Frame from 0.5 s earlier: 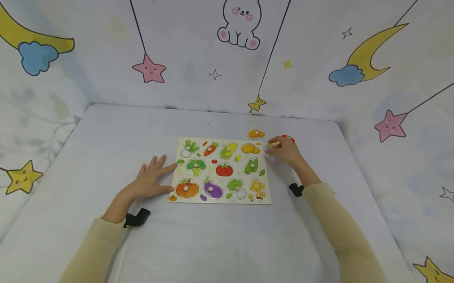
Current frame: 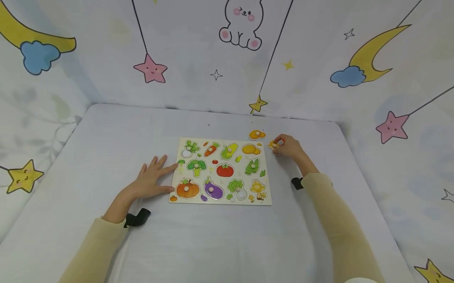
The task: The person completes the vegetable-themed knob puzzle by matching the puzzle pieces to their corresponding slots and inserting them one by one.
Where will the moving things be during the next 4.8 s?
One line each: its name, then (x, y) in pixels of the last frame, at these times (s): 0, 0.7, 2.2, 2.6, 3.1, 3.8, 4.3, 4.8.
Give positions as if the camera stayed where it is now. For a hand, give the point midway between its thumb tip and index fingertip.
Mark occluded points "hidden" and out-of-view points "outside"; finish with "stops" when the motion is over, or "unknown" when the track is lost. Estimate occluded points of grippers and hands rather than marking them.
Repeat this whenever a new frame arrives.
yellow mushroom puzzle piece: (275, 146) (274, 147) (259, 190) stops
red tomato puzzle piece: (289, 140) (289, 140) (289, 140) (289, 140) (290, 138) (289, 141) (281, 138) (238, 159)
right hand: (275, 147) (277, 147) (259, 191) (259, 191) (287, 140) (291, 140) (282, 137) (239, 158)

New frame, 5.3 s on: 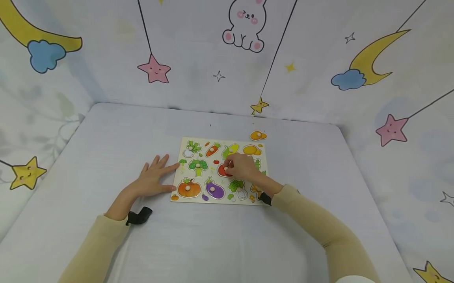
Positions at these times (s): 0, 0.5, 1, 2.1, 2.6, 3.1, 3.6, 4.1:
orange-yellow potato puzzle piece: (258, 135) (258, 135) (258, 135) (258, 136) (258, 136) (252, 140) (251, 149) hidden
right hand: (226, 170) (225, 170) (225, 170) (259, 133) (260, 135) (255, 140) (254, 150) unknown

